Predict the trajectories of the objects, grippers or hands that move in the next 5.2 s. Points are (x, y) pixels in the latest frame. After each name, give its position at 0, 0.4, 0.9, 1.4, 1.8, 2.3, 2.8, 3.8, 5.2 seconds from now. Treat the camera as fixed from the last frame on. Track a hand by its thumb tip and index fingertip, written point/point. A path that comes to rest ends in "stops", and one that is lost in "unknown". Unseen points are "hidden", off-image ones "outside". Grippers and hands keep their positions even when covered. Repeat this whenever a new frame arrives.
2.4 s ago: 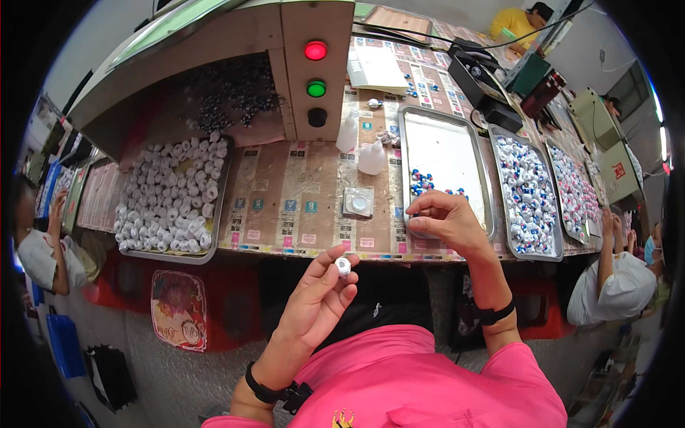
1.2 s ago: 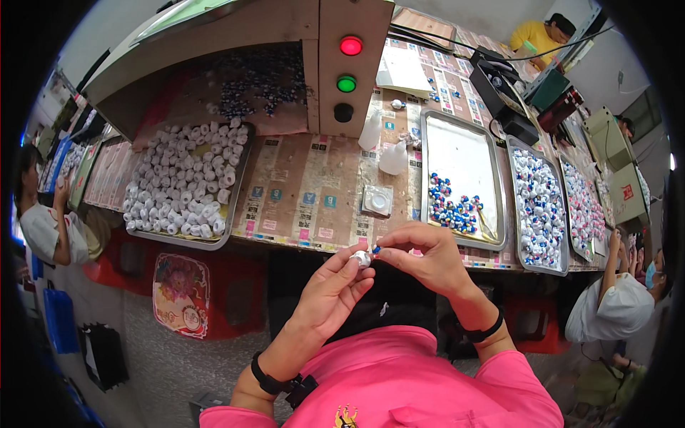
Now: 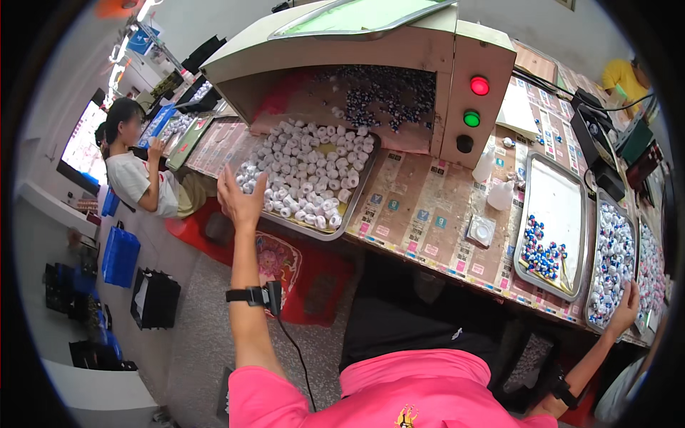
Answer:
handful of white plastic toy heads: hidden hidden (294, 151) (306, 143) (304, 153) (286, 169) (340, 210) (419, 286) (439, 299)
small blue toy part: hidden hidden hidden hidden hidden hidden (542, 232) (480, 229) (494, 266)
white plastic toy head: hidden hidden hidden hidden hidden hidden hidden (433, 264) (487, 265)
left hand: (261, 177)/(229, 165) (274, 164)/(257, 152) (306, 154)/(303, 140) (315, 146)/(312, 131) (316, 154)/(315, 142) (296, 159)/(300, 160) (335, 182)/(358, 187) (425, 258)/(439, 251) (451, 270)/(462, 270)
right hand: (630, 286)/(633, 280) (628, 294)/(630, 290) (624, 286)/(625, 283) (625, 295)/(630, 285) (554, 244)/(555, 230) (545, 239)/(541, 230) (544, 236)/(546, 230) (487, 236)/(485, 228) (500, 275)/(502, 264)

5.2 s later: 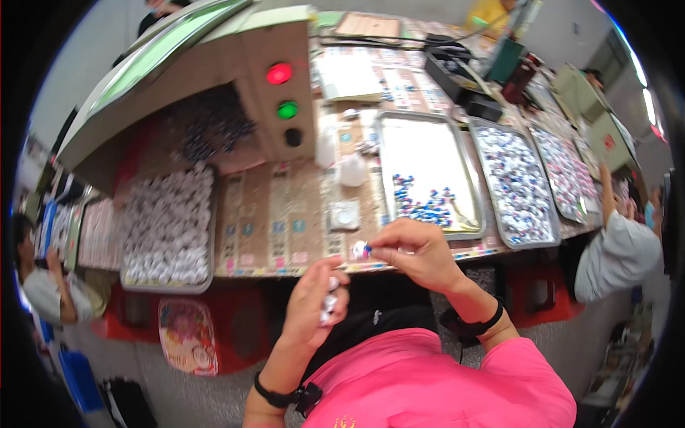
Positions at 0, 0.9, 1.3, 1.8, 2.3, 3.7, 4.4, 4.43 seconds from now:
handful of white plastic toy heads: (329, 303) (303, 304) (311, 301) (310, 315) (319, 337) (314, 319) (311, 321) (309, 323)
small blue toy part: hidden (431, 191) (403, 210) (357, 216) (346, 214) (412, 223) hidden hidden
white plastic toy head: hidden (310, 278) (315, 283) (314, 300) (326, 304) (403, 224) hidden hidden
left hand: (327, 270)/(339, 264) (298, 275)/(316, 257) (304, 271)/(323, 254) (306, 290)/(325, 275) (316, 305)/(337, 294) (303, 279)/(327, 287) (311, 302)/(320, 295) (309, 304)/(318, 297)
right hand: (379, 253)/(375, 243) (434, 195)/(433, 189) (405, 218)/(402, 204) (364, 220)/(359, 211) (354, 218)/(351, 212) (421, 229)/(418, 220) (387, 193)/(389, 167) (379, 190)/(381, 163)

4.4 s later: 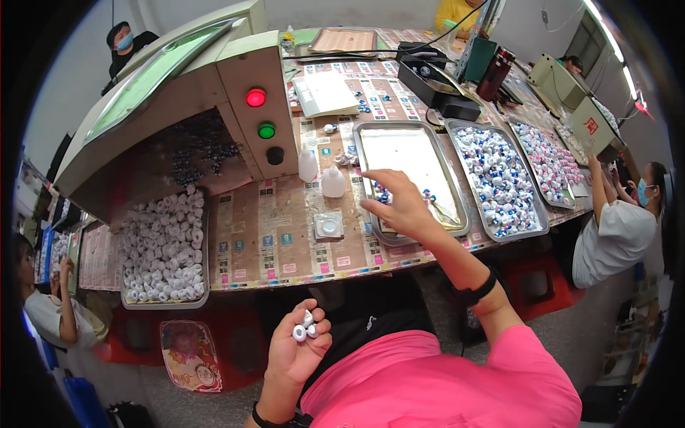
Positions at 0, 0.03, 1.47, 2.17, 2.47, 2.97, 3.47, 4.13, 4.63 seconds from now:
small translucent squeeze bottle: (333, 182) (333, 182) (346, 218) (343, 207) (335, 183) stops
handful of white plastic toy heads: (305, 328) (304, 330) (300, 338) (302, 339) (302, 339) (308, 334) (305, 319) (312, 330) (310, 307)
small blue toy part: hidden hidden hidden hidden hidden hidden (377, 198) (334, 227) (332, 246)
white plastic toy head: hidden hidden hidden hidden hidden hidden (304, 295) (319, 302) (322, 291)
left hand: (304, 310)/(312, 302) (303, 312)/(310, 304) (297, 320)/(304, 314) (301, 323)/(306, 314) (301, 323)/(306, 314) (305, 321)/(312, 300) (291, 293)/(310, 276) (312, 303)/(318, 289) (315, 295)/(316, 280)
right hand: (369, 201)/(369, 175) (361, 198)/(362, 173) (364, 212)/(349, 207) (361, 204)/(345, 196) (334, 194)/(335, 171) (396, 183)/(388, 178) (385, 205)/(381, 198) (342, 226)/(338, 221) (343, 246)/(339, 238)

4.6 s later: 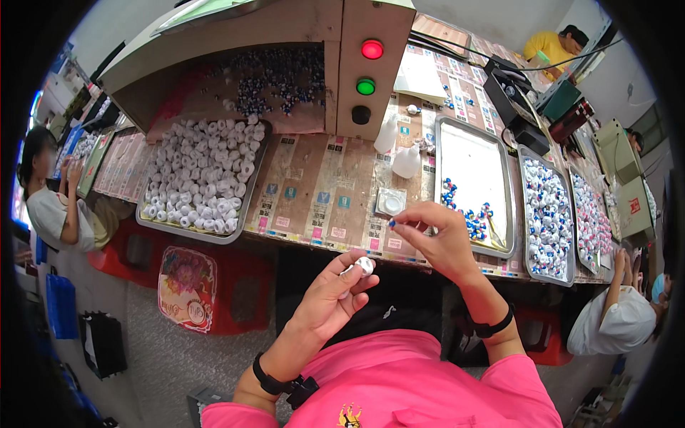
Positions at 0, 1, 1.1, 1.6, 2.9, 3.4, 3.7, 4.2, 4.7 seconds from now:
handful of white plastic toy heads: (347, 278) (357, 273) (353, 272) (348, 279) (356, 272) (350, 268) (355, 265) (353, 275) (363, 270)
small blue toy part: (392, 224) (406, 254) (419, 245) hidden hidden hidden hidden hidden hidden
white plastic toy head: (365, 265) (396, 258) (413, 245) hidden hidden hidden hidden hidden hidden
small blue toy part: hidden hidden hidden hidden (407, 205) (392, 205) (382, 246) (376, 263) (454, 222)
white plastic toy head: hidden hidden hidden (353, 270) (356, 272) (353, 267) (362, 263) (370, 266) (448, 221)
left hand: (357, 268)/(361, 253) (367, 274)/(373, 255) (364, 272)/(370, 254) (348, 264)/(363, 255) (342, 267)/(353, 256) (349, 272)/(352, 254) (357, 269)/(360, 250) (365, 273)/(370, 254) (368, 272)/(373, 250)
right hand: (402, 228)/(401, 219) (420, 256)/(418, 248) (430, 250)/(428, 241) (548, 226)/(552, 222) (413, 209)/(410, 197) (399, 207)/(397, 200) (394, 248)/(392, 236) (386, 263)/(380, 256) (462, 228)/(460, 222)

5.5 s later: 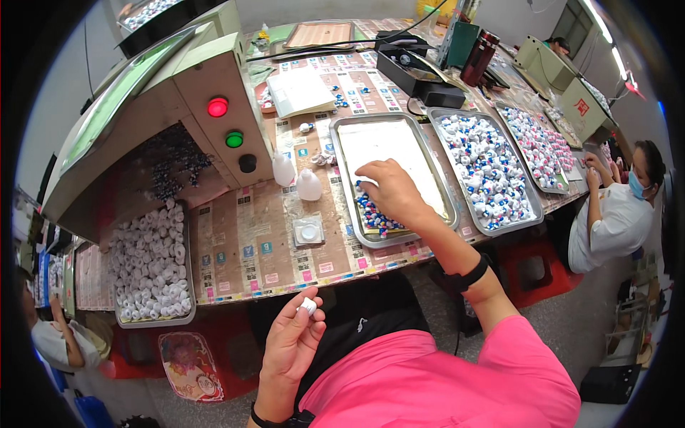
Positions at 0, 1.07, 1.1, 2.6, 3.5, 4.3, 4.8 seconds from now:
handful of white plastic toy heads: (308, 307) (296, 302) (296, 302) (426, 175) hidden hidden hidden
small blue toy part: hidden (310, 230) (310, 230) (432, 174) hidden hidden hidden
left hand: (302, 308)/(311, 289) (295, 305)/(294, 289) (295, 304)/(294, 289) (227, 279)/(205, 260) (129, 252)/(116, 246) (132, 246)/(127, 244) (132, 237)/(125, 232)
right hand: (366, 182)/(361, 176) (320, 229)/(314, 223) (319, 228)/(313, 223) (441, 178)/(438, 169) (522, 171)/(522, 165) (488, 174)/(486, 167) (429, 198)/(424, 192)

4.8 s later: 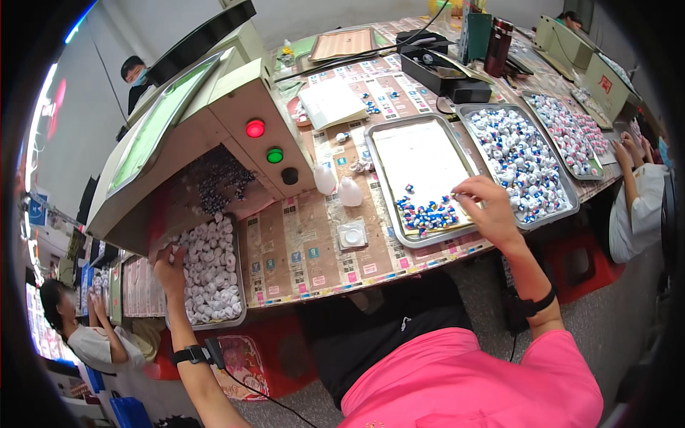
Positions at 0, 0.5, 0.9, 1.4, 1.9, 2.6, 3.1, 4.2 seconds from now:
handful of white plastic toy heads: (172, 256) (162, 282) (247, 287) (327, 299) (324, 310) (340, 307) stops
small blue toy part: hidden hidden (419, 199) (392, 232) (357, 233) (353, 278) (358, 289) hidden
white plastic toy head: hidden hidden (246, 273) (330, 279) (328, 292) (346, 288) (355, 293) hidden
left hand: (181, 249)/(175, 244) (151, 275)/(155, 267) (238, 277)/(241, 257) (322, 286)/(325, 270) (323, 298)/(325, 279) (339, 295)/(342, 280) (350, 298)/(354, 283) (333, 296)/(340, 279)
right hand: (465, 196)/(460, 191) (410, 189)/(410, 184) (425, 202)/(417, 195) (399, 236)/(392, 227) (365, 234)/(360, 228) (362, 278)/(356, 270) (365, 289)/(361, 282) (454, 200)/(451, 192)

